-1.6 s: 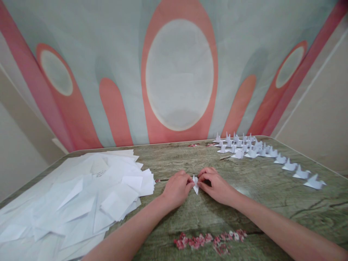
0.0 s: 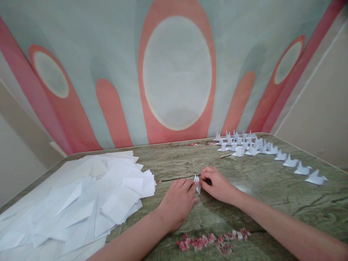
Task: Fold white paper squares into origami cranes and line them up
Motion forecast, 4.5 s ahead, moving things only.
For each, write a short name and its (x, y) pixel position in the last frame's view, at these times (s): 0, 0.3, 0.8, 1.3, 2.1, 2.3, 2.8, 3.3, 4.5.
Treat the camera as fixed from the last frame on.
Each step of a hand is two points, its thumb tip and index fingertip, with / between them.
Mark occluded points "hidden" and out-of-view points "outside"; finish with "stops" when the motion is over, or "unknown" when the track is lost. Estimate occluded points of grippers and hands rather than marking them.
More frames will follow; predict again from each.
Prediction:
right hand: (202, 182)/(203, 186) (201, 182)/(203, 185) (209, 187)/(199, 184) (207, 192)/(200, 188) (207, 190)/(200, 186) (207, 190)/(200, 187) (205, 186)/(199, 186) (206, 190)/(198, 187) (206, 189)/(198, 188)

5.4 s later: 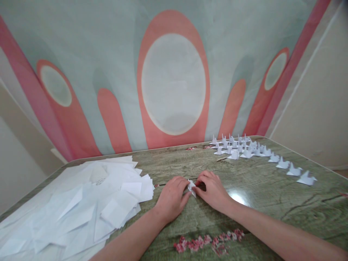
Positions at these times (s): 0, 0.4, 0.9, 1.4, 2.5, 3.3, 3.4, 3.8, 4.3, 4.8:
left hand: (190, 193)/(192, 187) (187, 191)/(185, 177) (187, 189)/(184, 172) (188, 191)/(192, 191) (191, 196)/(194, 197) (191, 192)/(192, 191) (190, 191)/(192, 189) (190, 191)/(191, 187) (191, 191)/(191, 187) (196, 206)/(196, 195)
right hand: (194, 187)/(198, 187) (194, 187)/(195, 190) (193, 190)/(193, 188) (195, 191)/(195, 192) (196, 194)/(196, 197) (195, 189)/(198, 193) (195, 189)/(198, 192) (194, 189)/(196, 191) stops

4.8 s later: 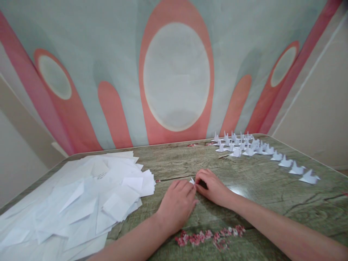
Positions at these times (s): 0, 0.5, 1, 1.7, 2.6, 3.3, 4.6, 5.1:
white origami paper crane: (192, 183) (192, 183) (192, 183) (192, 183) (192, 183) (193, 179) (196, 186) (193, 192)
left hand: (198, 202)/(198, 191) (200, 209)/(198, 197) (200, 206)/(196, 199) (200, 205)/(196, 201) (201, 205)/(196, 201) (186, 185)/(188, 180) (190, 190)/(192, 185) (193, 194)/(193, 192)
right hand: (197, 185)/(198, 186) (196, 185)/(197, 184) (202, 193)/(193, 188) (198, 191)/(191, 186) (202, 194)/(195, 190) (201, 176)/(196, 176) (196, 187)/(198, 190) (194, 191)/(194, 191)

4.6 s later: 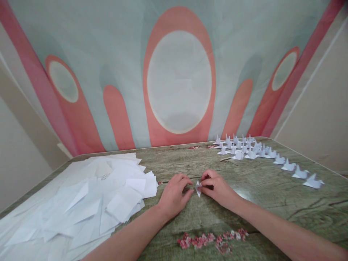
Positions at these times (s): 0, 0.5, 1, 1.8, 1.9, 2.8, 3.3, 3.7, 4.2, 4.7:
white origami paper crane: (198, 188) (196, 194) (192, 196) (193, 195) (192, 194) (193, 193) (193, 194) (192, 191) (196, 190) (196, 192)
left hand: (193, 192)/(194, 187) (196, 196)/(195, 194) (193, 194)/(195, 197) (196, 192)/(197, 196) (196, 192)/(197, 195) (195, 188)/(196, 193) stops

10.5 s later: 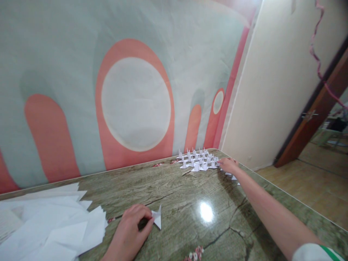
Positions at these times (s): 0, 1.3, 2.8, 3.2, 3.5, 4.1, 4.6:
white origami paper crane: (157, 217) (157, 217) (162, 217) (162, 222) (165, 218) (161, 217) (184, 196)
left hand: (152, 219)/(152, 224) (152, 219)/(151, 223) (155, 226)/(161, 228) (151, 220)/(156, 220) (152, 221)/(155, 220) (157, 220)/(159, 225) (158, 221)/(159, 210)

